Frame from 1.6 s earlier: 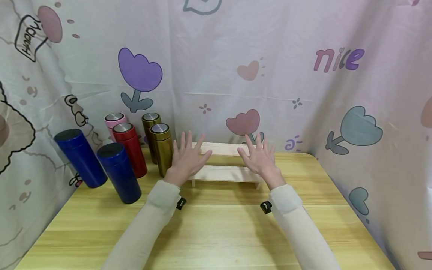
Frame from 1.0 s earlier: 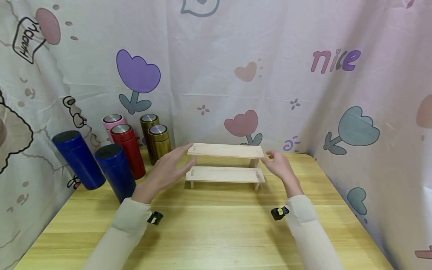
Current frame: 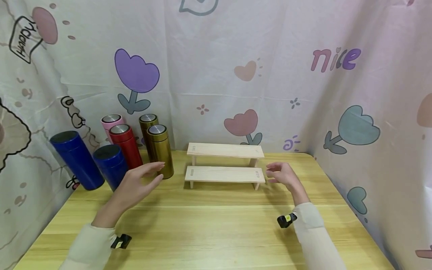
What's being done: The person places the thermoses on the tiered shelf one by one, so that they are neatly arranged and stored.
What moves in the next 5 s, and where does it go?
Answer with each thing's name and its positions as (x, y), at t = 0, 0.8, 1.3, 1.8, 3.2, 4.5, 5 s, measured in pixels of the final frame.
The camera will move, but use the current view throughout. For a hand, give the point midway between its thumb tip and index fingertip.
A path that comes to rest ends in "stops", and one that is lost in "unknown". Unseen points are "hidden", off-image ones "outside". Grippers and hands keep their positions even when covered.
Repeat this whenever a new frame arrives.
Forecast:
left hand: (157, 172) (143, 181) (118, 178) (94, 174) (99, 175) (105, 172) (107, 175)

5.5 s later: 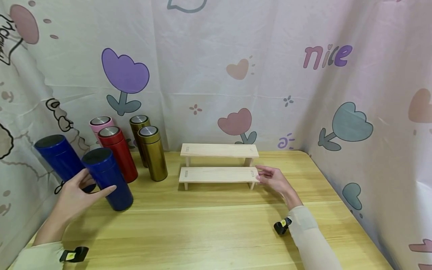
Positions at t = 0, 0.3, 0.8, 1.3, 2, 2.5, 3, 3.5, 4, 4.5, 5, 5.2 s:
blue thermos: (108, 178) (111, 178) (118, 176) (129, 172) (141, 171) (148, 168) (157, 163) (164, 159) (169, 156) (175, 153) (179, 152) (182, 152)
left hand: (98, 178) (100, 174) (109, 172) (121, 170) (134, 170) (143, 167) (150, 162) (157, 158) (163, 154) (168, 152) (173, 151) (176, 150)

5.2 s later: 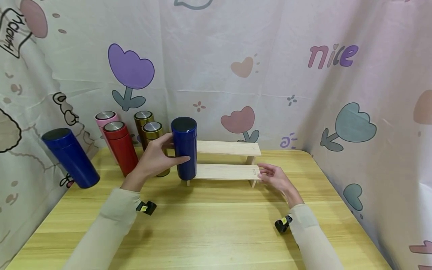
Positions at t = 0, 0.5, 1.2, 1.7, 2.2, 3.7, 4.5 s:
blue thermos: (185, 149) (190, 146) (193, 144) (197, 141) (200, 140) (217, 133) (228, 127)
left hand: (179, 146) (184, 144) (187, 142) (192, 138) (196, 136) (213, 130) (225, 124)

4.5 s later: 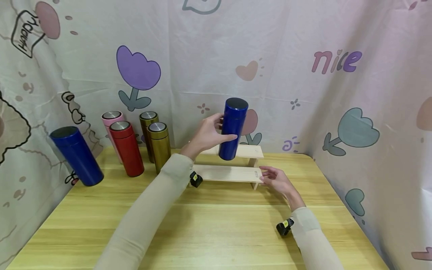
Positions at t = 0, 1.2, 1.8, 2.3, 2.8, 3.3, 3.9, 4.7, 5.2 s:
blue thermos: (232, 129) (248, 119) (250, 121) (252, 123) stops
left hand: (229, 126) (245, 114) (247, 116) unknown

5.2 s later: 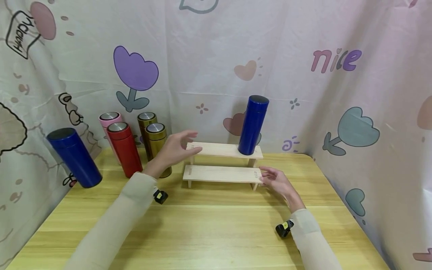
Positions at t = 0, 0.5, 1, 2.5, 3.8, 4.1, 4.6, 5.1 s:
left hand: (195, 141) (174, 141) (158, 141) (147, 139) (149, 138) (149, 138) (150, 139) (149, 135)

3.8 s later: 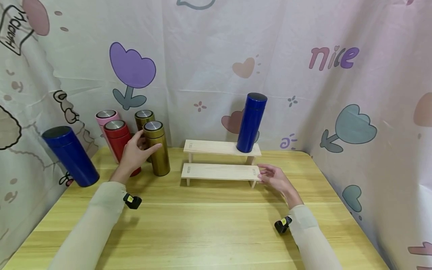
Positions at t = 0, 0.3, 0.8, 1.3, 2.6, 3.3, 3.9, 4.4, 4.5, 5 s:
gold thermos: (157, 149) (158, 149) (158, 149) (157, 146) (157, 132) (160, 130) (162, 127) (165, 124) (166, 123) (171, 122)
left hand: (147, 136) (147, 137) (148, 137) (147, 133) (145, 116) (149, 114) (150, 112) (153, 108) (154, 107) (161, 105)

